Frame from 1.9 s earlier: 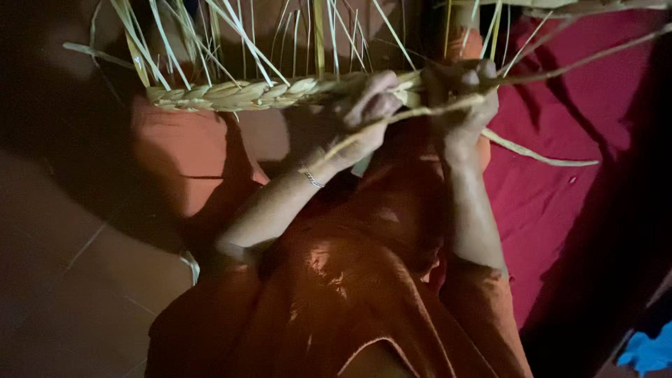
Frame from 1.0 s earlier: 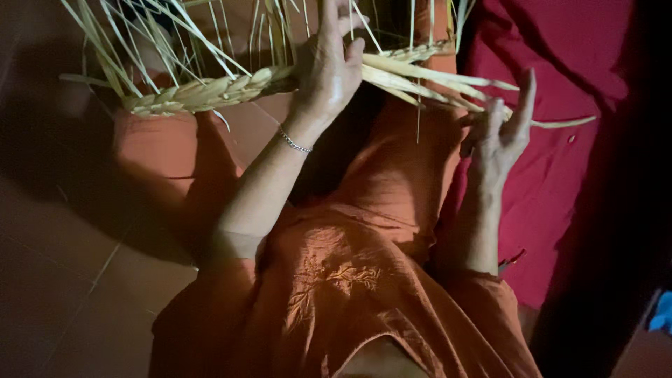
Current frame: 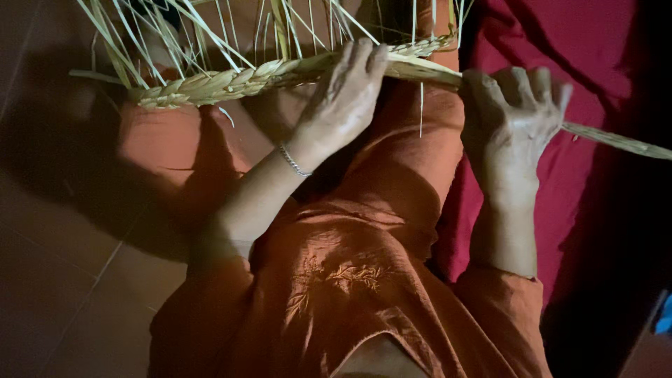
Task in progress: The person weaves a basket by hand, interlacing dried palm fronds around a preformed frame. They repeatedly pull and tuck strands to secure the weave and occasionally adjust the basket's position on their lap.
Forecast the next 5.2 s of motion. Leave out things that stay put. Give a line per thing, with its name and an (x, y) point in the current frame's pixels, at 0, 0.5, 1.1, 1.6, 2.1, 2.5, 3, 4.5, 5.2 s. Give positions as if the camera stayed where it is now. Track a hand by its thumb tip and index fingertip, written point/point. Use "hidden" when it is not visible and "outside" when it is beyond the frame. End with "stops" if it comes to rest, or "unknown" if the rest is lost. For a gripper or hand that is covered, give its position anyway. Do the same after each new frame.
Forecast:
partly woven basket: (284, 61) (283, 56) (289, 54) (296, 54) (298, 58) (292, 57) (292, 59) (296, 56) (295, 53)
long dried frond strand: (514, 105) (353, 15) (342, 13) (473, 28) (495, 31) (521, 166) (503, 113) (535, 86) (548, 91)
left hand: (359, 71)/(375, 44) (367, 44)/(360, 49) (374, 50)/(365, 41) (384, 63)/(393, 45) (397, 62)/(387, 59) (401, 20)/outside (396, 25)/(386, 25) (401, 17)/(397, 43) (410, 29)/(403, 28)
right hand: (473, 92)/(475, 74) (389, 45)/(384, 21) (393, 23)/(394, 17) (408, 82)/(402, 65) (432, 42)/(438, 36) (427, 92)/(431, 83) (407, 105)/(456, 61) (454, 67)/(461, 71) (427, 61)/(426, 56)

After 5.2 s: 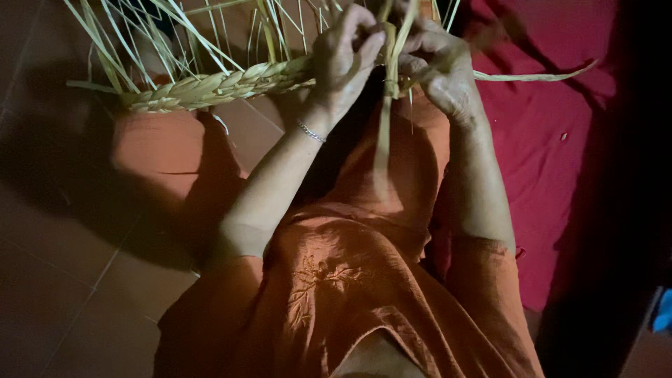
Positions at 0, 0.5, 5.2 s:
partly woven basket: (273, 61) (276, 61) (284, 36)
left hand: (382, 30)/(376, 29) (391, 37)/(386, 37) (373, 81)/(374, 72)
right hand: (400, 59)/(398, 55) (426, 32)/(429, 27) unknown

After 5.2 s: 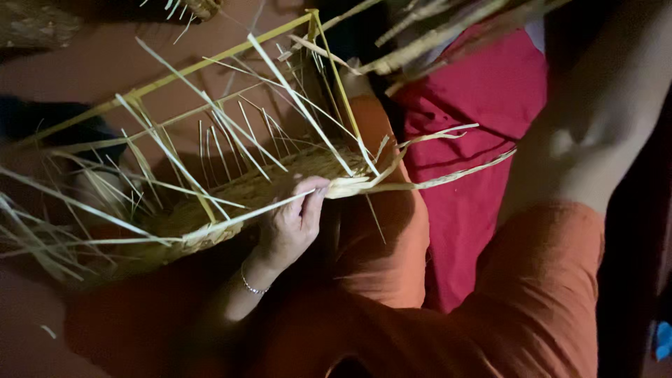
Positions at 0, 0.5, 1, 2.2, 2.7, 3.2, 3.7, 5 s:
partly woven basket: (215, 184) (227, 175) (227, 179) (281, 341) stops
tied bundle of dried fronds: hidden hidden (497, 22) hidden (506, 291) (515, 301) (492, 292) (466, 312)
left hand: (323, 188)/(322, 182) (320, 192)/(319, 184) (319, 191)/(317, 184) (338, 251)/(343, 243) (347, 269)/(352, 263) (371, 277)/(374, 273) (435, 293)/(439, 267) (465, 319)/(447, 311)

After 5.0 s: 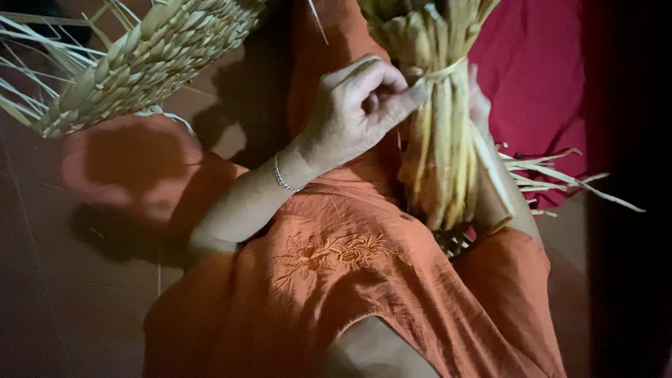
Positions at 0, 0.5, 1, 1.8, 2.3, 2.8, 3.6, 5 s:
tied bundle of dried fronds: (441, 121) (415, 111) (414, 117) (411, 122) (404, 121) (397, 124) (402, 128) (402, 131)
left hand: (417, 97)/(397, 94) (382, 82)/(371, 84) (369, 94)/(377, 102) (333, 114)/(331, 123) (365, 90)/(363, 74) (366, 89)/(358, 84) (368, 72)/(371, 63) (358, 121)/(350, 114)
right hand: (457, 85)/(421, 63) (399, 157)/(455, 59) (402, 115)/(408, 68) (409, 109)/(394, 76) (399, 114)/(391, 84) (373, 114)/(407, 46) (394, 101)/(411, 46) (415, 123)/(403, 85)

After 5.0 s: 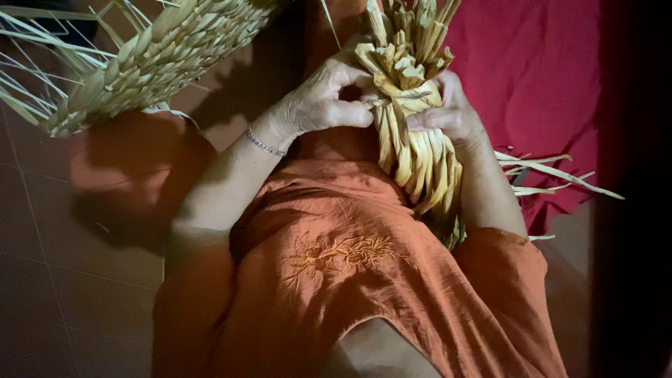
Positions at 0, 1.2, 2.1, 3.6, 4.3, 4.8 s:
tied bundle of dried fronds: (415, 126) (477, 99) (488, 85) hidden hidden outside
left hand: (369, 116)/(361, 109) (450, 6)/(437, 6) (416, 8)/(408, 13) outside (363, 27)/(365, 20) (358, 19)/outside
right hand: (428, 118)/(417, 79) (420, 66)/outside (454, 76)/(452, 33) unknown

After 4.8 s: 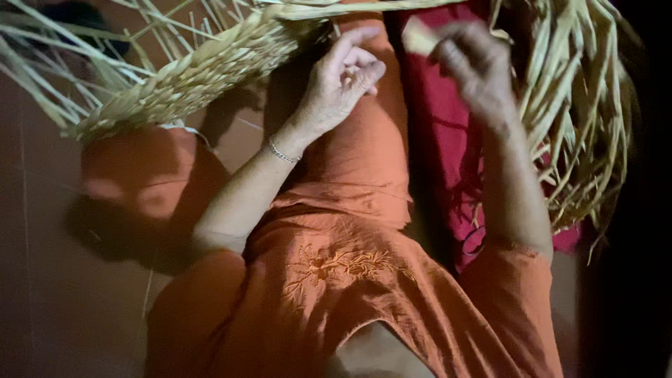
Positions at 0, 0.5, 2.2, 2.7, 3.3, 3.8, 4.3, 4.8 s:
partly woven basket: (184, 61) (184, 61) (198, 69) (198, 68) (198, 67) (207, 60) (210, 56) (203, 54)
single dried frond strand: (422, 38) (340, 54) (357, 13) (418, 24) outside outside outside outside
left hand: (376, 68)/(375, 42) (311, 49)/(304, 27) outside unknown
right hand: (435, 47)/(436, 39) (349, 59)/(356, 52) (382, 14)/outside (483, 26)/(484, 23) outside outside unknown

